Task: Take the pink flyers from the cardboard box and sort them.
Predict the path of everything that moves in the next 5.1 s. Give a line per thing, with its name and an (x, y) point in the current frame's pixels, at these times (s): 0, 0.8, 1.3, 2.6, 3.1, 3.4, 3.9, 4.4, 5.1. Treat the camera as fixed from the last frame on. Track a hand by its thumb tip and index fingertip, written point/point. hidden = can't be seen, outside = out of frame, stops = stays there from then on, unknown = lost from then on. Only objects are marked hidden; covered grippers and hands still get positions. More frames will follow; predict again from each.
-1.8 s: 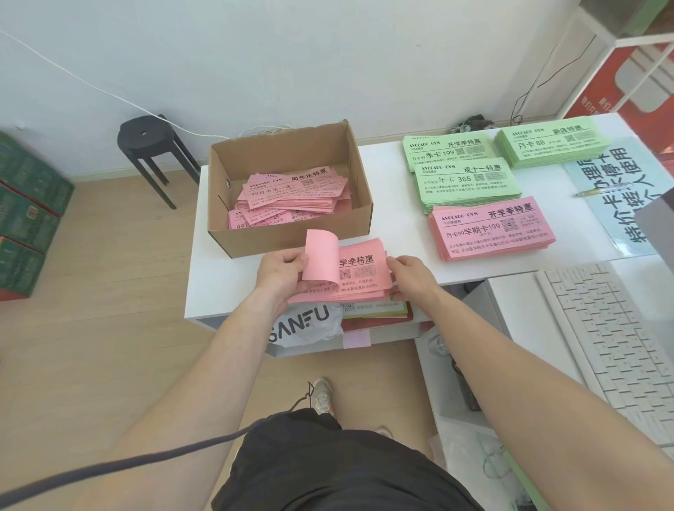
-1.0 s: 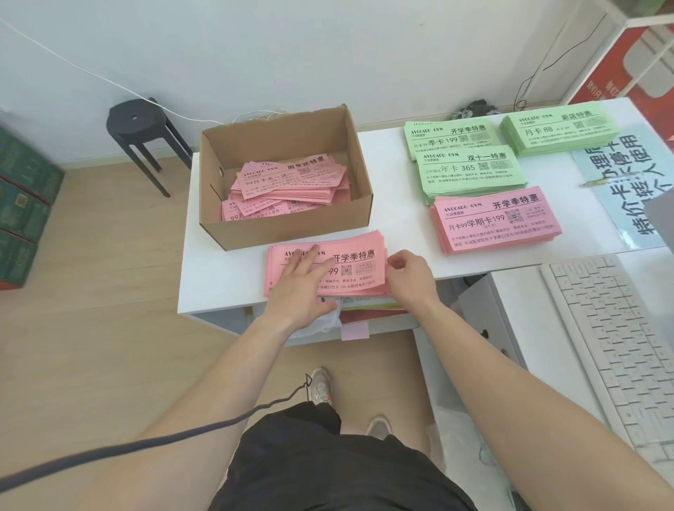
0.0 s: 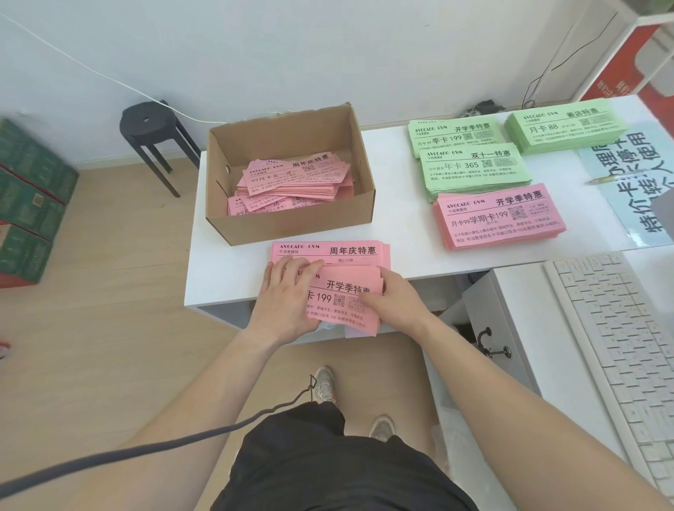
pink back-to-school flyers: (326, 296) (347, 262) (340, 267) (319, 265) (316, 264) (308, 265) (304, 269) (299, 269) (289, 245)
pink anniversary flyers: (332, 254) (332, 254) (332, 254) (387, 254) (390, 258) (394, 259) (391, 263) (374, 274) (331, 264)
left hand: (317, 321)/(315, 266) (337, 277)/(340, 259) (329, 247)/(337, 250) (358, 295)/(349, 249) (342, 295)/(342, 255) (326, 296)/(333, 259) (318, 297)/(326, 278) (304, 287)/(314, 279) (278, 260)/(285, 250)
right hand: (366, 296)/(355, 279) (385, 247)/(388, 242) (362, 263)/(346, 256) (394, 265)/(396, 262) (411, 264)/(413, 265) (428, 261)/(426, 260) (424, 268)/(423, 263) (420, 276)/(417, 271) (363, 273)/(385, 255)

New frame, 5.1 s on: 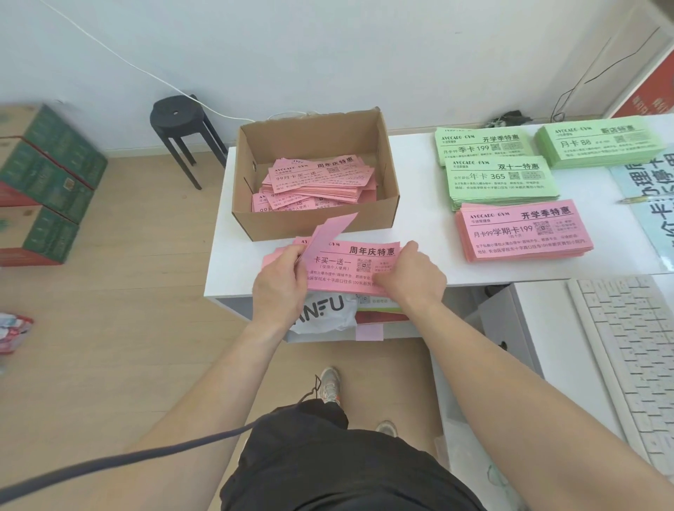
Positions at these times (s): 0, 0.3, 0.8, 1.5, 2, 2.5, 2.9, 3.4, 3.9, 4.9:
pink back-to-school flyers: (311, 244) (318, 258) (316, 265) (316, 264) (307, 246) (304, 252) (310, 265) (312, 267) (309, 267) (309, 253)
pink anniversary flyers: (350, 267) (357, 273) (380, 271) (370, 271) (362, 266) (357, 268) (370, 265) (374, 270) (381, 268) (372, 279)
left hand: (299, 258)/(306, 249) (321, 265)/(330, 260) (331, 297)/(334, 269) (323, 270)/(330, 261) (297, 250)/(304, 247) (306, 257)/(318, 244) (315, 297)/(329, 274) (316, 298)/(316, 265) (308, 297)/(308, 264) (286, 264)/(289, 260)
right hand: (381, 277)/(405, 261) (382, 227)/(372, 249) (373, 269)/(381, 265) (390, 262)/(393, 265) (415, 265)/(421, 270) (393, 252)/(396, 258) (380, 276)/(372, 271) (380, 257)/(378, 258) (403, 261)/(403, 254) (366, 258)/(374, 262)

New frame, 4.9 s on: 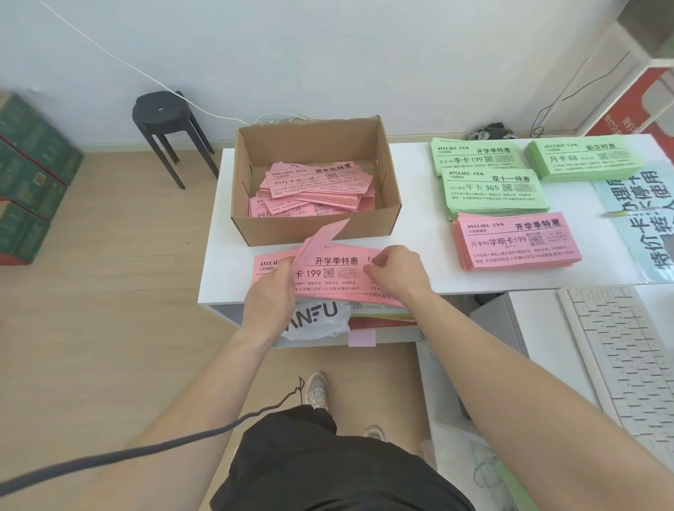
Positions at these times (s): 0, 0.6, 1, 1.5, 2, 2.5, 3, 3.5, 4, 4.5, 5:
pink back-to-school flyers: (311, 260) (307, 261) (307, 260) (308, 266) (305, 275) (311, 257) (315, 284) (326, 276) (318, 258) (347, 255) (349, 253)
pink anniversary flyers: (373, 287) (399, 265) (399, 265) (366, 277) (371, 273) (347, 276) (352, 274) stops
left hand: (287, 272)/(289, 267) (286, 272)/(285, 276) (285, 272)/(284, 276) (299, 296)/(304, 275) (276, 294)/(303, 272) (264, 281)/(286, 265) (287, 309)/(305, 293) (289, 304)/(270, 267) (256, 279)/(259, 274) (297, 268)/(294, 253) (305, 259)/(307, 243)
right hand: (367, 266)/(375, 270) (346, 274)/(371, 264) (352, 279)/(371, 269) (380, 286)/(379, 254) (382, 297)/(375, 265) (384, 293)/(374, 267) (357, 276)/(368, 278) (369, 278)/(364, 259) (363, 262)/(362, 246) (391, 263)/(385, 253) (391, 260)/(381, 250)

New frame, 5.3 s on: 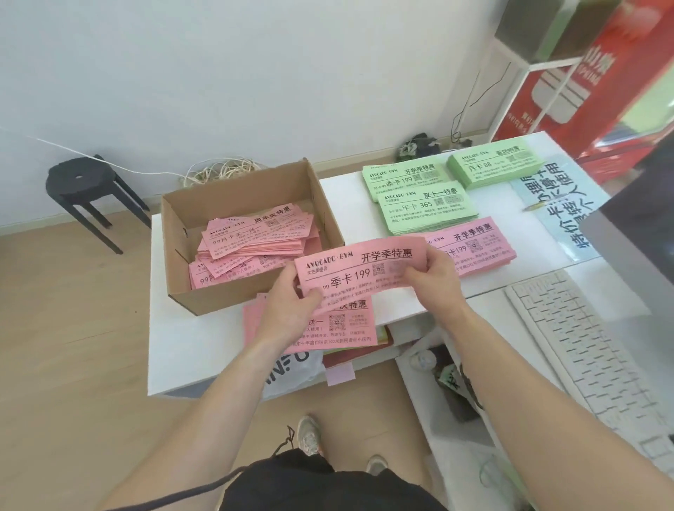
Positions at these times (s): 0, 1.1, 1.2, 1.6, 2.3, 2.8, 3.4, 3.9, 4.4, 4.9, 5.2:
pink back-to-school flyers: (361, 268) (455, 251) (454, 248) (451, 250) (451, 251) (461, 248) stops
pink anniversary flyers: (321, 322) (321, 322) (321, 322) (321, 322) (321, 322) (321, 317) (308, 323) (311, 331) (311, 332) (311, 335) (305, 328)
left hand: (320, 288)/(318, 268) (426, 258)/(406, 249) (428, 258)/(412, 253) (455, 285)/(428, 253) (447, 288)/(432, 254) (354, 293)/(342, 282) (277, 332)/(242, 317) (279, 332)/(239, 316) (283, 333)/(256, 322) (281, 339)/(250, 316) (278, 340)/(269, 321)
right hand: (407, 273)/(398, 255) (496, 240)/(498, 221) (496, 238)/(492, 229) (471, 272)/(463, 237) (471, 279)/(460, 240) (374, 296)/(372, 278) (321, 333)/(315, 292) (322, 347)/(321, 294) (323, 350)/(322, 294) (325, 352)/(326, 313) (324, 339)/(322, 301)

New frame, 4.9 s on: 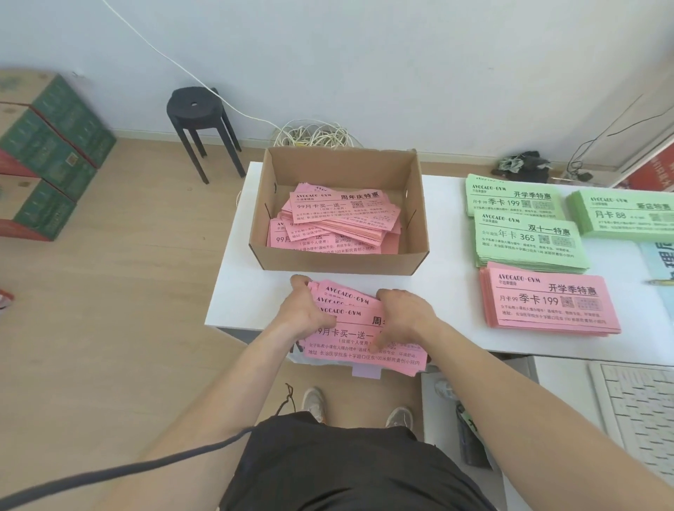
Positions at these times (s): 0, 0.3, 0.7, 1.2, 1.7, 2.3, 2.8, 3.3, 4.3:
pink anniversary flyers: (359, 328) (355, 320) (351, 293) (358, 296) (355, 290) (356, 293) (471, 265) (636, 252) (665, 249)
left hand: (332, 322)/(310, 289) (330, 324)/(327, 302) (324, 303)/(317, 277) (324, 311)/(315, 284) (318, 311)/(309, 280) (313, 312)/(308, 284) (413, 289)/(418, 250) (580, 266)/(589, 249) (644, 255)/(647, 256)
right hand: (370, 352)/(382, 314) (373, 339)/(383, 301) (381, 298)/(379, 276) (399, 311)/(407, 290) (387, 313)/(396, 289) (384, 312)/(395, 288) (495, 287)/(518, 257) outside outside

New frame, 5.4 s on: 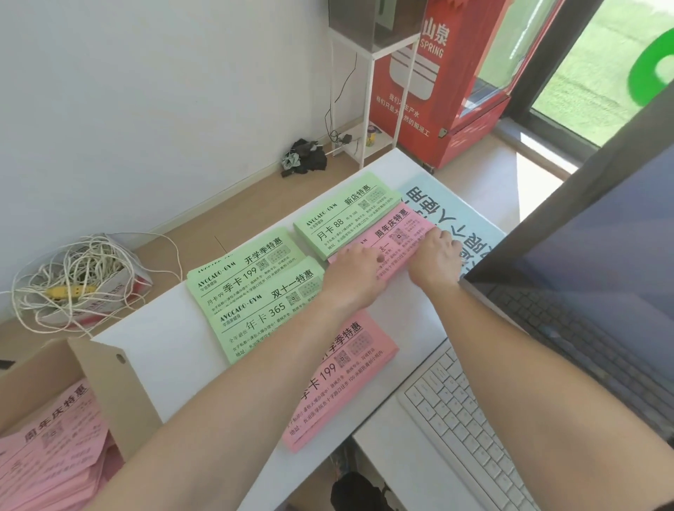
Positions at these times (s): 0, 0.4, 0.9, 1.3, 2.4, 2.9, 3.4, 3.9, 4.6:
yellow pen: hidden hidden hidden (413, 280) (453, 344) (471, 356) hidden hidden hidden
left hand: (381, 276)/(380, 256) (387, 281)/(388, 252) (389, 283)/(388, 253) (387, 284)/(387, 254) (423, 332)/(441, 321) (439, 330)/(451, 317) (259, 343)/(268, 319) outside outside/(3, 478)
right hand: (427, 259)/(436, 239) (420, 261)/(433, 241) (418, 278)/(423, 260) (432, 303)/(425, 300) (476, 366)/(476, 357) (480, 372)/(495, 367) (305, 345)/(313, 328) outside (63, 508)/(51, 447)

